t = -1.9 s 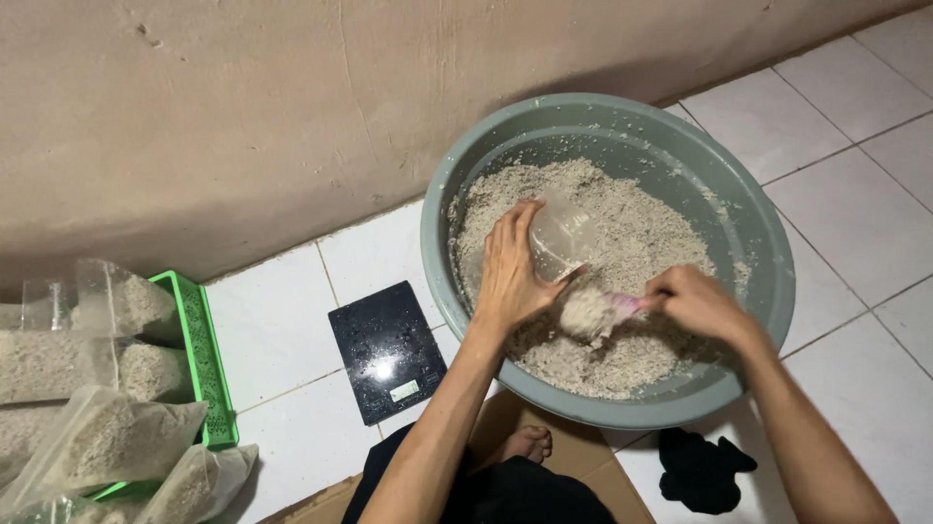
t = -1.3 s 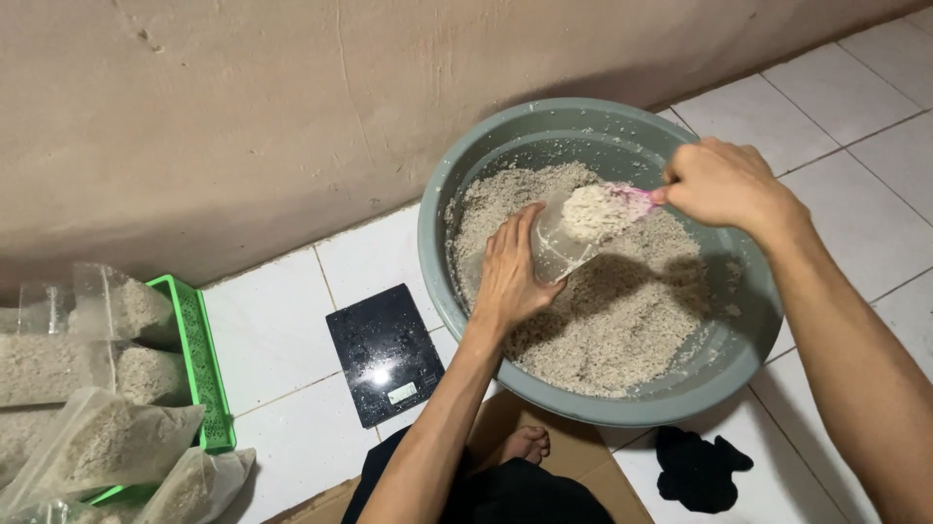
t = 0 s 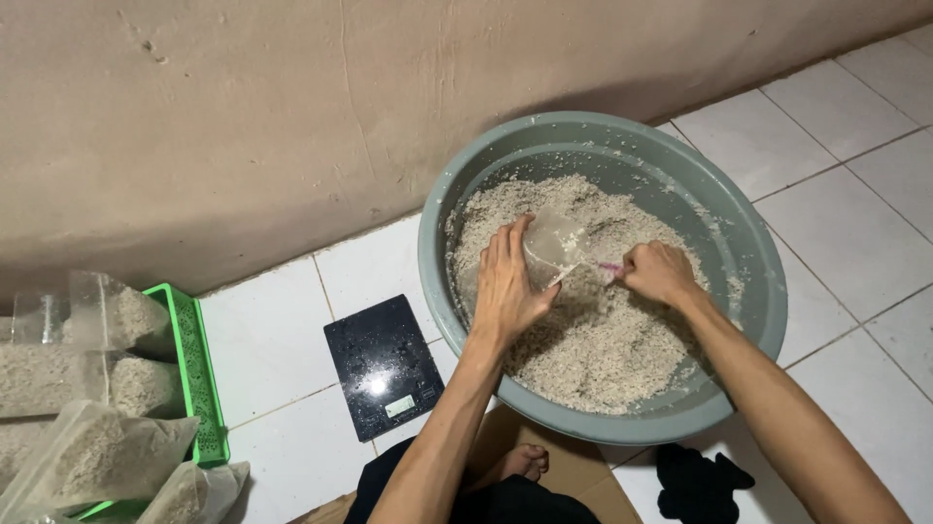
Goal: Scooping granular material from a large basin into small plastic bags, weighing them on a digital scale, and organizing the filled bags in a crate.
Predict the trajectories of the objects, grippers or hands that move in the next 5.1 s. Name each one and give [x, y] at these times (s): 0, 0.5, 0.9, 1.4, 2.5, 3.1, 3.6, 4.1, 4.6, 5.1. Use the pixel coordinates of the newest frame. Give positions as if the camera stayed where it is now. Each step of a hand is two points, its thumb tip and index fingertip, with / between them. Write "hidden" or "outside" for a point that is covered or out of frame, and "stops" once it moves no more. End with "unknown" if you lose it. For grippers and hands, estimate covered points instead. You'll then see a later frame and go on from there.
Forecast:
purple plastic scoop: [608, 272] [662, 212] [579, 230] [657, 330] [608, 333] [628, 210] [576, 219] [623, 295] [572, 319] [649, 269]
left hand: [555, 287]/[529, 215] [556, 289]/[526, 216] [554, 291]/[528, 219] [559, 279]/[521, 216] [557, 284]/[524, 214] [554, 282]/[528, 216] [550, 281]/[520, 217] [541, 272]/[515, 215] [545, 277]/[513, 220] [562, 269]/[516, 211]
right hand: [625, 276]/[630, 281] [692, 211]/[700, 218] [620, 221]/[631, 231] [684, 323]/[711, 316] [638, 344]/[638, 348] [659, 214]/[675, 230] [618, 238]/[631, 229] [655, 294]/[669, 290] [586, 327]/[596, 325] [680, 268]/[679, 268]

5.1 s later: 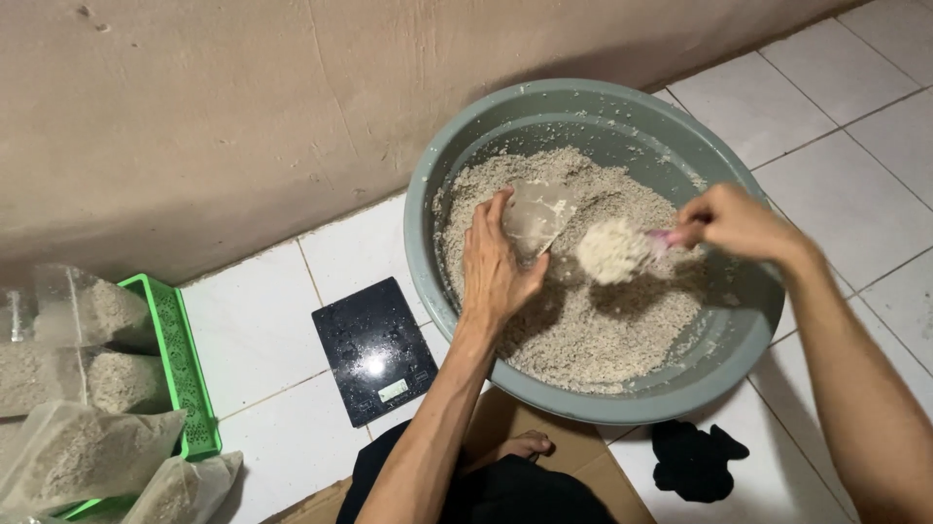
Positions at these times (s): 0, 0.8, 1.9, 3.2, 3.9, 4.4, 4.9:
purple plastic scoop: [644, 243] [580, 182] [593, 314] [565, 187] [572, 263] [622, 243] [622, 243]
clear plastic zip bag: [531, 224] [536, 221] [534, 224] [531, 227] [535, 220] [522, 199] [539, 189]
left hand: [554, 246]/[504, 187] [548, 257]/[511, 190] [547, 255]/[511, 189] [547, 256]/[509, 187] [546, 251]/[514, 189] [556, 211]/[501, 160] [580, 191]/[519, 124]
right hand: [676, 241]/[676, 241] [616, 174]/[633, 184] [613, 312]/[625, 308] [609, 188]/[620, 190] [589, 252]/[589, 239] [541, 283]/[544, 258] [552, 195]/[541, 199]

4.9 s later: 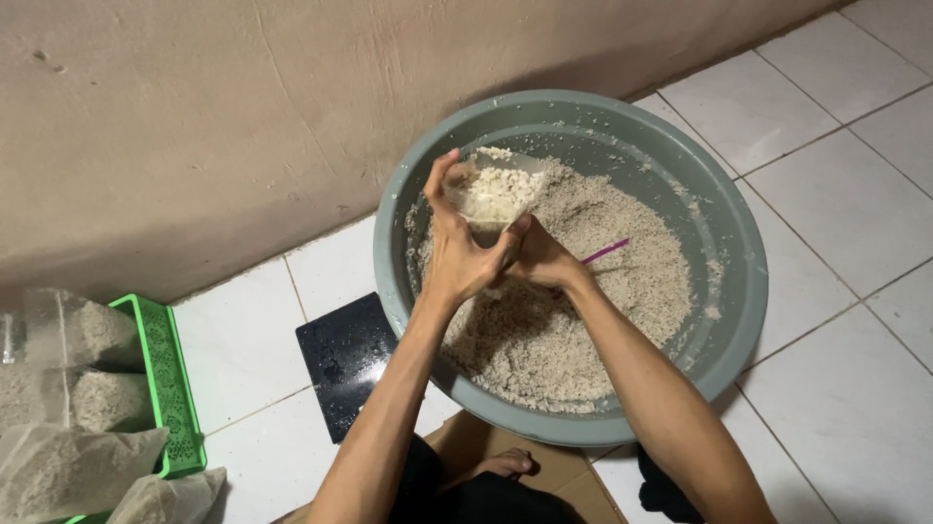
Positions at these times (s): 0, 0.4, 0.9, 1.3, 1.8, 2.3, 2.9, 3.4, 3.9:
clear plastic zip bag: [496, 208] [490, 200] [488, 202] [494, 195] [486, 199] [511, 186] [516, 184] [495, 204] [496, 201]
left hand: [523, 213]/[456, 149] [521, 203]/[450, 132] [480, 217]/[424, 145] [421, 202]/[404, 161] [448, 205]/[438, 172] [458, 245]/[465, 183] [471, 235]/[466, 174] [460, 208]/[458, 186] [476, 217]/[459, 188]
right hand: [519, 211]/[508, 215] [476, 287]/[474, 233] [469, 267]/[484, 216] [467, 246]/[492, 202] [471, 244]/[499, 200] [479, 231]/[510, 198] [482, 226]/[516, 203] [473, 255]/[498, 226] [490, 258]/[496, 224]

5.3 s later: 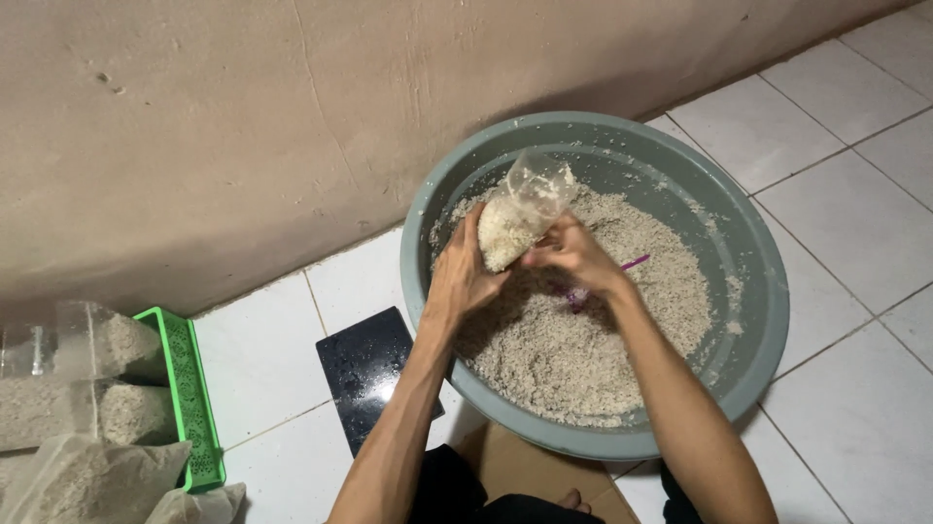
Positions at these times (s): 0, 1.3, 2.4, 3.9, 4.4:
clear plastic zip bag: [516, 220] [532, 248] [538, 244] stops
left hand: [522, 271]/[491, 204] [528, 298]/[521, 234] [524, 299]/[509, 231] [527, 281]/[500, 213] [531, 283]/[503, 215]
right hand: [520, 258]/[523, 219] [587, 242]/[597, 242] [626, 231]/[630, 225] [577, 257]/[559, 229] [583, 251]/[567, 235]

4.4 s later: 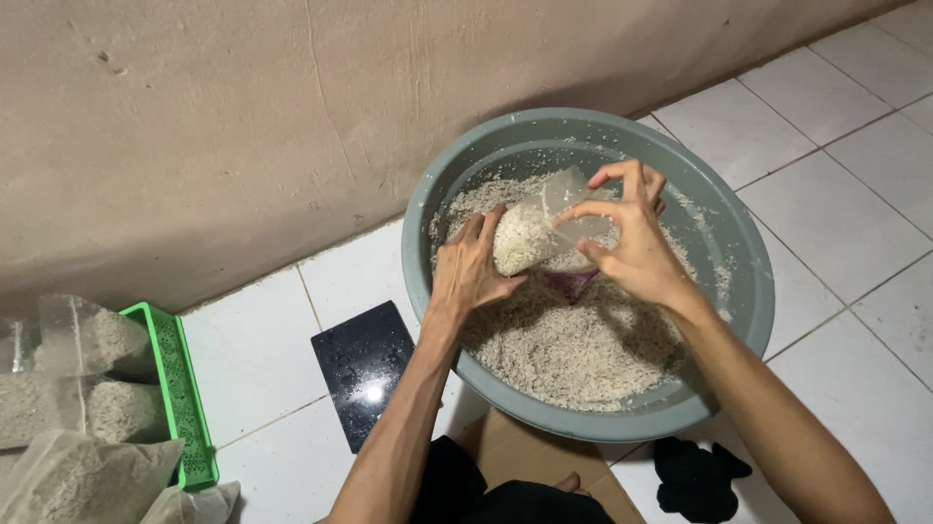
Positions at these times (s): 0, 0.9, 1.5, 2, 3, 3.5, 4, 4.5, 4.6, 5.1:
clear plastic zip bag: [535, 230] [516, 210] [516, 211] [512, 210] [529, 225] [529, 212] [536, 214] [548, 203] [545, 203] [511, 198]
left hand: [529, 275]/[502, 207] [515, 259]/[483, 198] [515, 258]/[486, 202] [526, 253]/[493, 210] [516, 182]/[508, 181] [503, 153]/[463, 117] [536, 179]/[505, 144] [566, 211]/[554, 158] [565, 211]/[549, 154] [570, 238]/[485, 199]
right hand: [583, 241]/[568, 225] [553, 249]/[570, 241] [557, 265]/[547, 247] [540, 283]/[534, 228] [509, 290]/[519, 226] [510, 255]/[536, 209] [510, 263]/[527, 220] [525, 258]/[522, 217] [533, 263]/[518, 213] [501, 263]/[527, 197]

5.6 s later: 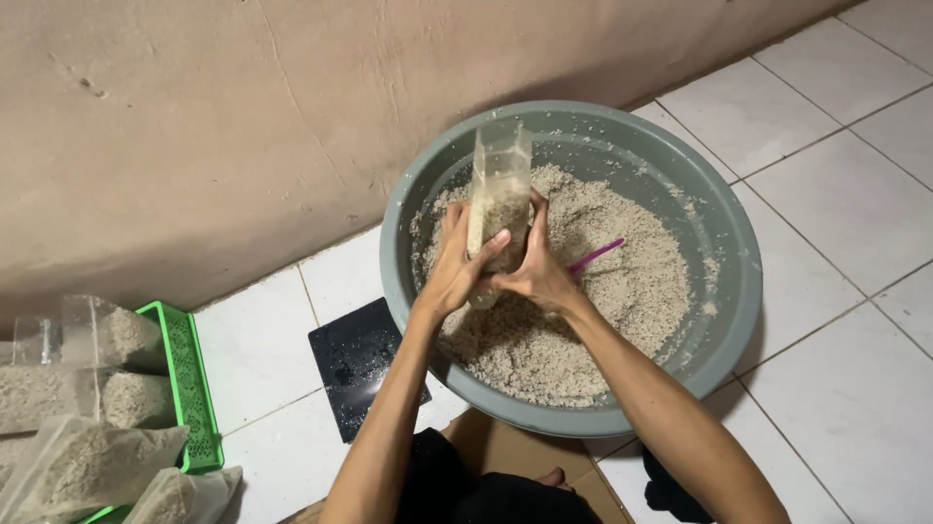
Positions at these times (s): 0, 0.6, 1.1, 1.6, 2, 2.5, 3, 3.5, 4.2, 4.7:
clear plastic zip bag: [500, 211] [504, 194] [504, 197] [507, 191] [489, 197] [507, 211] [515, 218] [517, 222] [519, 223] [513, 213]
left hand: [512, 232]/[491, 196] [491, 187]/[479, 194] [495, 191]/[479, 200] [489, 232]/[454, 196] [512, 265]/[466, 211] [515, 276]/[482, 225] stops
right hand: [468, 286]/[517, 188] [486, 243]/[541, 169] [483, 240]/[535, 165] [475, 240]/[544, 168] [486, 233]/[522, 173] [559, 198]/[591, 223] [553, 199]/[577, 209] [556, 200]/[589, 225] [555, 202]/[586, 217] [514, 259]/[542, 205]

